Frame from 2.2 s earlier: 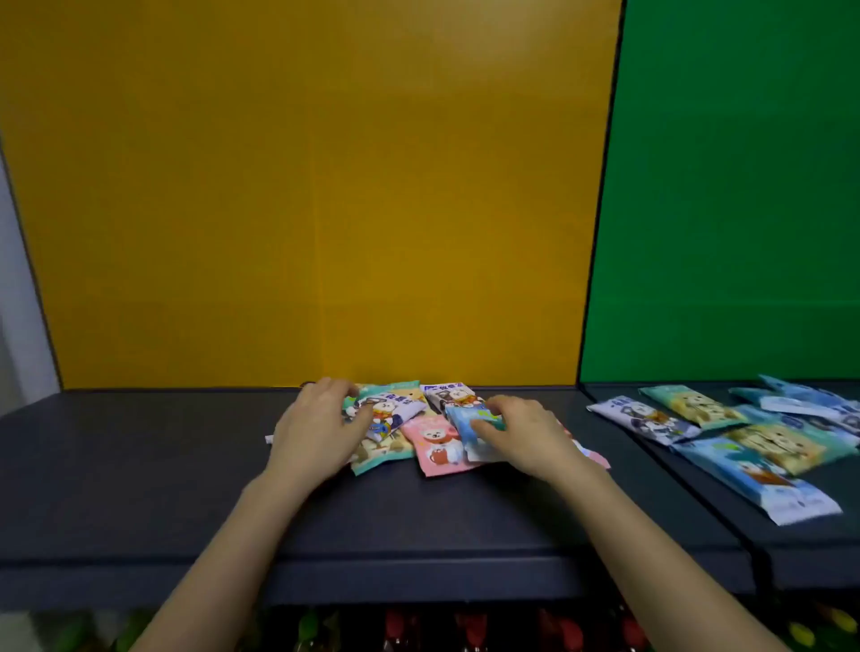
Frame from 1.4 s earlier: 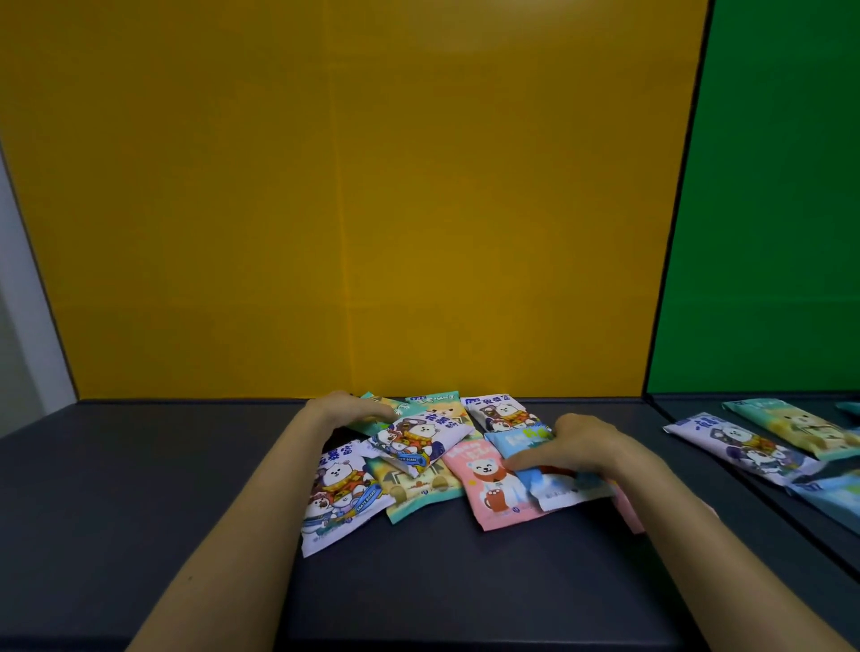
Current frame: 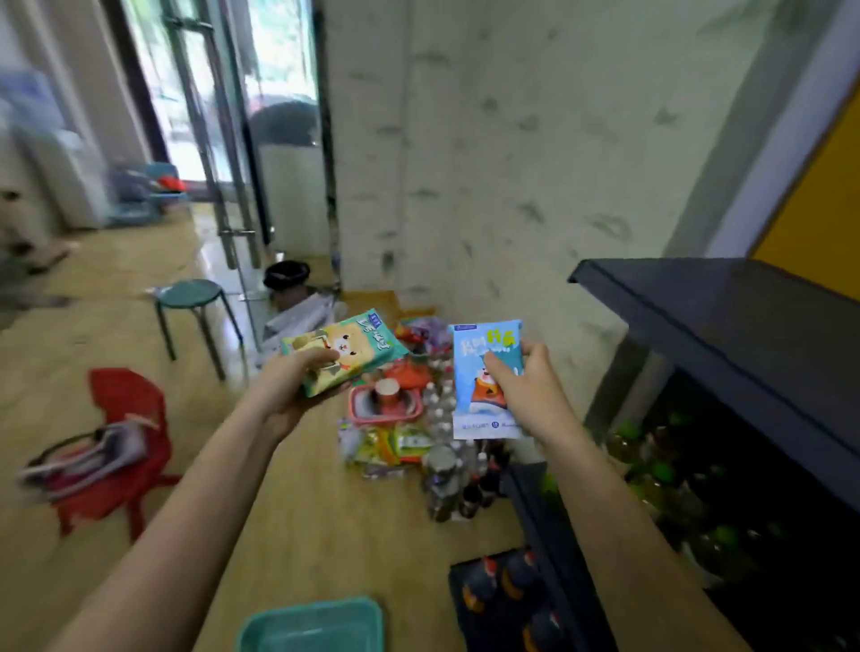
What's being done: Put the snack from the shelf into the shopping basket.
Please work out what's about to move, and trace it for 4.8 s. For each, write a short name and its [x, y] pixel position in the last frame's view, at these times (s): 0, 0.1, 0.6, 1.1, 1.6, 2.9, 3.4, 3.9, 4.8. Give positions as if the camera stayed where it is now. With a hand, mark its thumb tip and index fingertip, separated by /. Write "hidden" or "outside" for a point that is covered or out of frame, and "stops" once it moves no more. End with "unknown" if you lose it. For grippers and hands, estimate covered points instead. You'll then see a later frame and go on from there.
green and yellow bear snack pack: [345, 351] [278, 385] [218, 553] outside outside hidden hidden hidden hidden
light blue snack pack: [488, 379] [402, 393] [273, 513] [284, 651] outside hidden hidden hidden hidden
left hand: [340, 358]/[338, 343] [275, 393]/[274, 379] [216, 559]/[203, 555] outside outside [435, 324]/[436, 320] outside outside outside
right hand: [487, 353]/[503, 345] [405, 371]/[422, 363] [288, 510]/[299, 502] [293, 645]/[301, 637] outside/[308, 644] [503, 369]/[514, 356] unknown

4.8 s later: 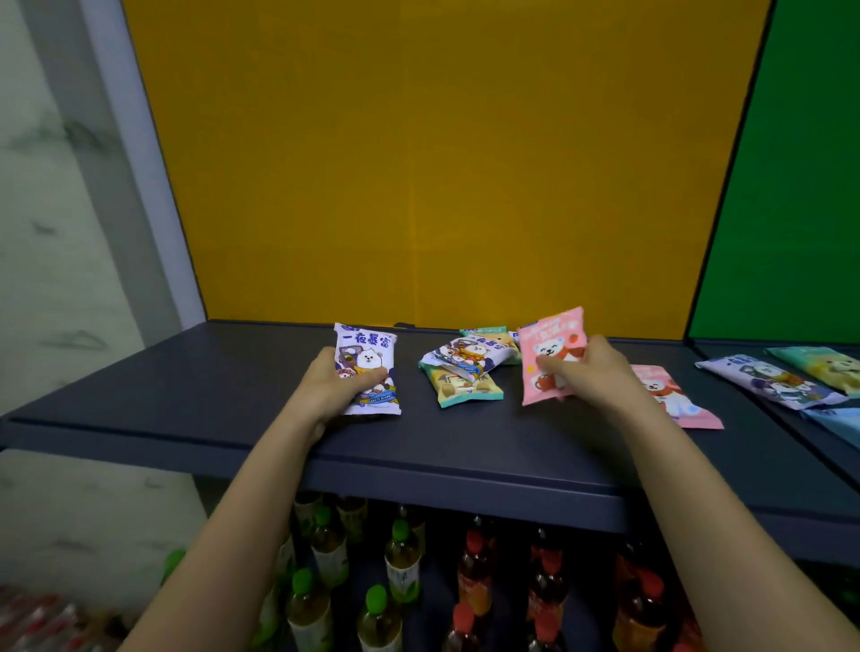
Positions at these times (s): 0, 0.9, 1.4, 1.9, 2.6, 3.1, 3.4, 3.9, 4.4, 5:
white and purple bear snack pack: [365, 370] hidden outside outside outside outside stops
pink bear snack pack: [552, 355] outside outside outside outside outside stops
pink bear snack pack: [668, 397] [668, 397] [668, 397] [668, 397] [668, 397] [668, 397] [668, 397] [668, 397] [668, 397] [638, 394]
right hand: [536, 358]/[562, 352] outside outside outside outside outside outside [305, 565]/[320, 507] [729, 461]/[718, 436] [602, 393]/[645, 387]

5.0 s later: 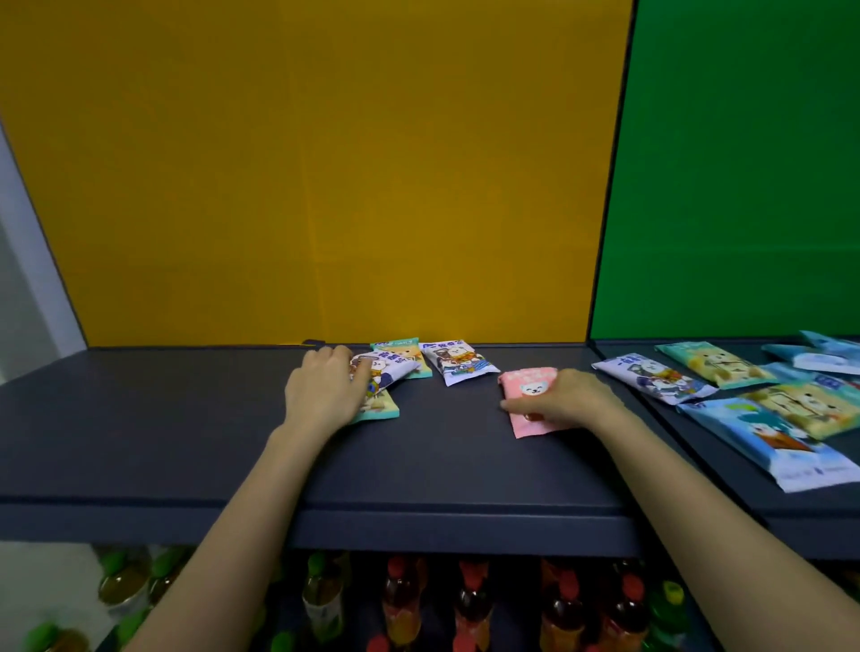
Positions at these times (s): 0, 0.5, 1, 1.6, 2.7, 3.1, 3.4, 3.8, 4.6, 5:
white and purple bear snack pack: [383, 368] [372, 356] [28, 519] hidden outside outside outside stops
pink bear snack pack: [533, 401] [528, 371] [260, 441] hidden outside outside outside stops
left hand: [367, 354]/[346, 357] [396, 366]/[352, 354] [41, 505]/[54, 503] unknown
right hand: [497, 402]/[544, 392] [504, 368]/[513, 365] [231, 441]/[243, 421] unknown

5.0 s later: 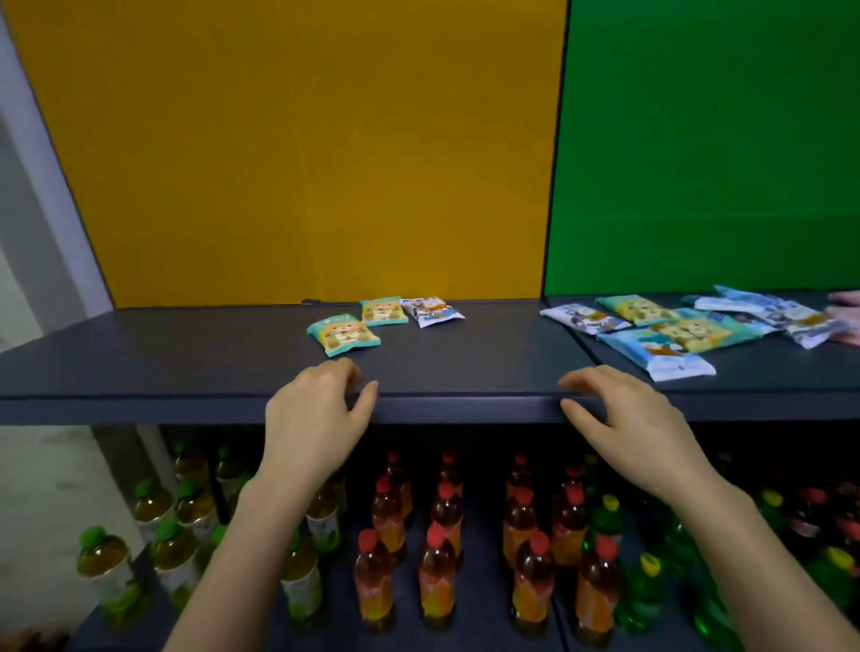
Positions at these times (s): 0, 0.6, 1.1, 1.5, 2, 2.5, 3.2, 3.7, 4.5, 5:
green and yellow bear snack pack: [343, 333] [343, 333] [317, 324] [219, 346] outside hidden outside outside outside outside
green and yellow bear snack pack: [383, 311] [383, 311] [373, 311] [328, 297] outside outside outside outside outside outside
left hand: [376, 371]/[360, 374] [365, 307]/[318, 312] [337, 327]/[304, 323] [235, 349]/[208, 340] outside unknown
right hand: [562, 395]/[555, 379] [402, 295]/[404, 298] [356, 312]/[383, 306] [311, 302]/[328, 293] outside outside outside outside outside outside/[8, 646]

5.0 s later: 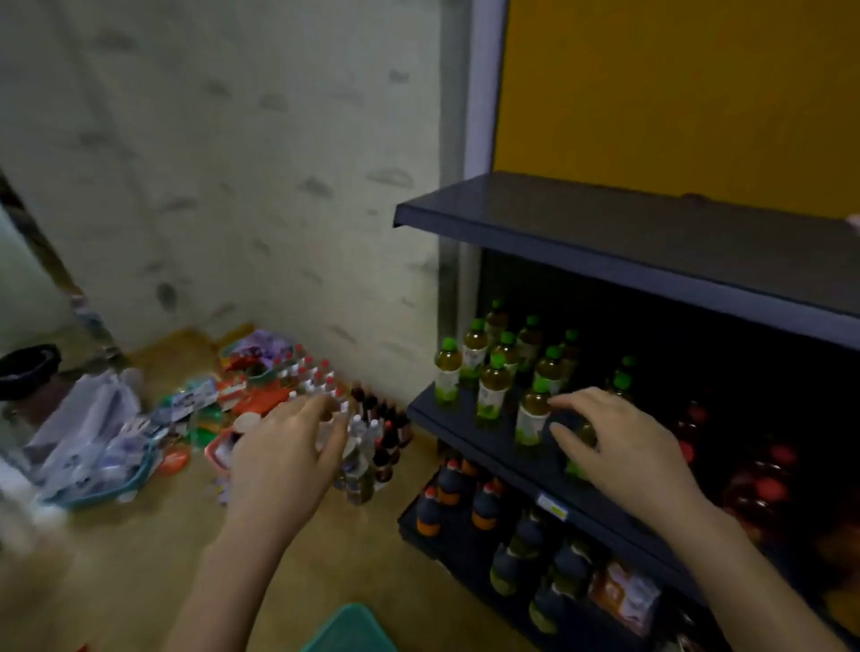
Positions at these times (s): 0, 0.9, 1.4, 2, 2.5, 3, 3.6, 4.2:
white and purple bear snack pack: outside outside outside outside [847, 181] [332, 428] outside outside
white and purple bear snack pack: outside outside outside outside outside [454, 379] [279, 606] outside
left hand: [347, 418]/[337, 425] outside outside outside [835, 198]/[807, 189] [342, 435]/[326, 412] outside outside
right hand: [548, 414]/[538, 389] outside outside outside outside [439, 360]/[450, 357] [280, 601]/[279, 592] outside

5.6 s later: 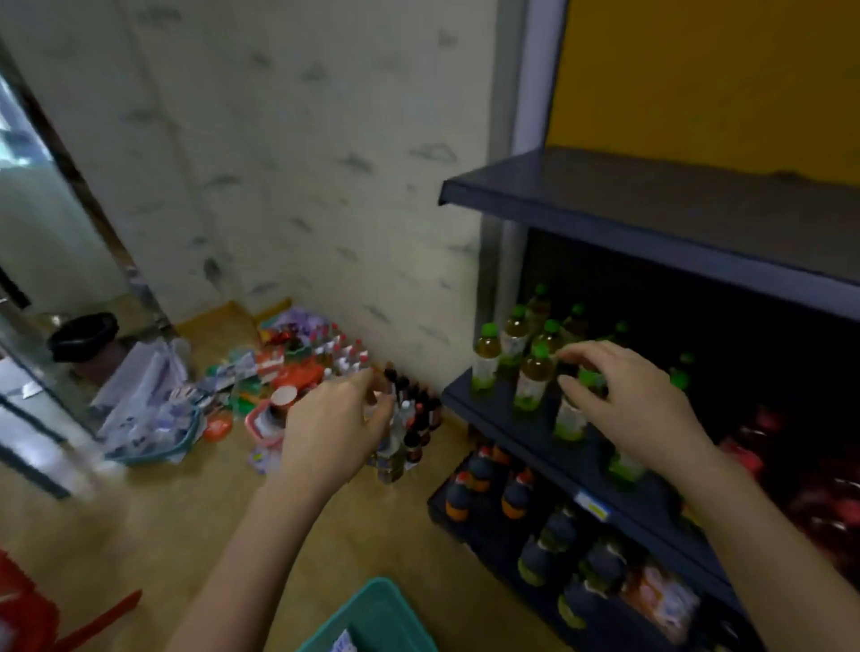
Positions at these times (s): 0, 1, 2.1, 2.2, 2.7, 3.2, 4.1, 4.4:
green and yellow bear snack pack: outside outside outside outside hidden outside outside [343, 631]
left hand: [397, 385]/[382, 386] outside outside outside outside outside outside outside

